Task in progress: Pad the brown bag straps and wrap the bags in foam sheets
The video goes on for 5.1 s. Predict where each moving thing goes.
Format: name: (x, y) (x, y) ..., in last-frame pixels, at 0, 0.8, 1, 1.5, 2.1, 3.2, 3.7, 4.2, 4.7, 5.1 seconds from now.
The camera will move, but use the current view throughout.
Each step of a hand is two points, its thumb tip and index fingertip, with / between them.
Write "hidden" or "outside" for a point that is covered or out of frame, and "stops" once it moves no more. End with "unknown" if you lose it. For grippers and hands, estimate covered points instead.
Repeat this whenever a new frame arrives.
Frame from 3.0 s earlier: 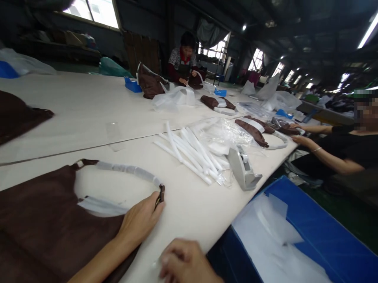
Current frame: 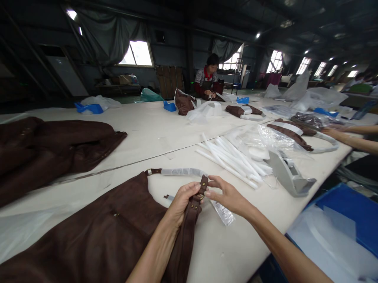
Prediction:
brown leather shoulder bag: (106, 240) (115, 231) (114, 232) (111, 233) (111, 233) (112, 230) (111, 232) (110, 233) (108, 237) (108, 238)
hang tag in clear plastic sleeve: (223, 212) (218, 209) (220, 213) (221, 219) (217, 217) (215, 224) (216, 221) stops
left hand: (204, 186)/(204, 188) (203, 186)/(204, 189) (203, 186)/(202, 189) (200, 186)/(197, 189) (201, 185)/(198, 189) (207, 197)/(207, 193) (196, 183)/(195, 191) (195, 181)/(195, 187) (197, 182)/(195, 189) (194, 181)/(199, 185)
right hand: (208, 193)/(207, 180) (208, 194)/(206, 184) (210, 191)/(210, 194) (207, 201)/(207, 204) (203, 198)/(203, 203) (205, 193)/(207, 197) (209, 194)/(210, 200) (202, 197)/(200, 200) (199, 195)/(199, 200) (200, 191)/(202, 197)

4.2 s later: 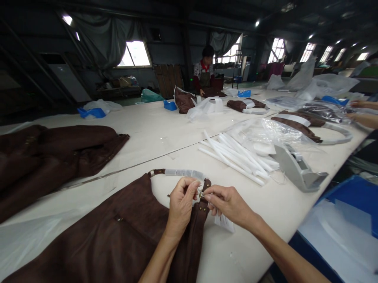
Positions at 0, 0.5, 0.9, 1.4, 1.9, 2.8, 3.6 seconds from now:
brown leather shoulder bag: (113, 240) (112, 243) (112, 244) (113, 241) (113, 244) (114, 245) (106, 255)
hang tag in clear plastic sleeve: (224, 222) (223, 222) (222, 221) (222, 221) (224, 220) (247, 207) (216, 196)
left hand: (198, 181)/(198, 186) (200, 182)/(199, 189) (196, 181)/(202, 185) (204, 186)/(203, 193) (200, 186)/(202, 194) (214, 193)/(216, 185) (213, 196)/(215, 180)
right hand: (206, 197)/(204, 200) (203, 195)/(203, 200) (203, 190)/(206, 196) (206, 189)/(208, 194) (209, 190)/(210, 195) (241, 208)/(243, 210) (213, 199)/(213, 197)

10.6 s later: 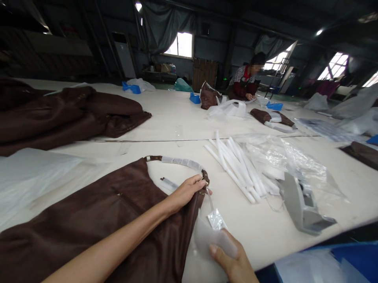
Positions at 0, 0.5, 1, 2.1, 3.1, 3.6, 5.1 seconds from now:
brown leather shoulder bag: (103, 228) (95, 230) (95, 227) (78, 262) (73, 271) (66, 276) (105, 225)
small white foam sheet: (211, 238) (219, 216) (212, 212) (201, 206) (205, 219) (202, 218) (203, 224)
left hand: (208, 181)/(204, 188) (204, 199)/(204, 209) (202, 207)/(202, 219) (203, 219)/(187, 199) (203, 222)/(201, 220) (200, 224)/(206, 227) (205, 225)/(198, 218)
right hand: (215, 246)/(212, 240) (218, 207)/(217, 205) (209, 204)/(208, 207) (210, 214)/(207, 210) (219, 221)/(214, 222) (207, 219)/(214, 220) (209, 214)/(204, 225)

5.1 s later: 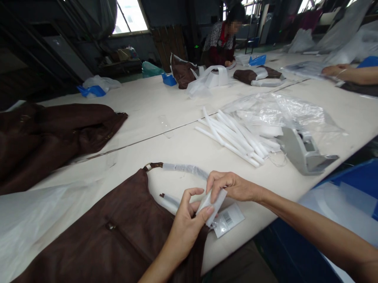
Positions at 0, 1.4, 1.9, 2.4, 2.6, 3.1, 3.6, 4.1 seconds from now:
brown leather shoulder bag: (109, 244) hidden hidden (160, 195) (133, 218) (131, 215) stops
small white foam sheet: (211, 204) hidden hidden (218, 184) (219, 185) (218, 185) (217, 185) (213, 185)
piece of clear tape: hidden hidden (332, 153) (316, 181) (265, 178) (221, 187) hidden hidden
right hand: (215, 195)/(213, 205) (317, 142)/(321, 150) (339, 147)/(337, 153) (316, 174)/(323, 183) (273, 181)/(276, 190) (221, 188)/(228, 194) (224, 191)/(227, 195) (217, 188)/(217, 193)

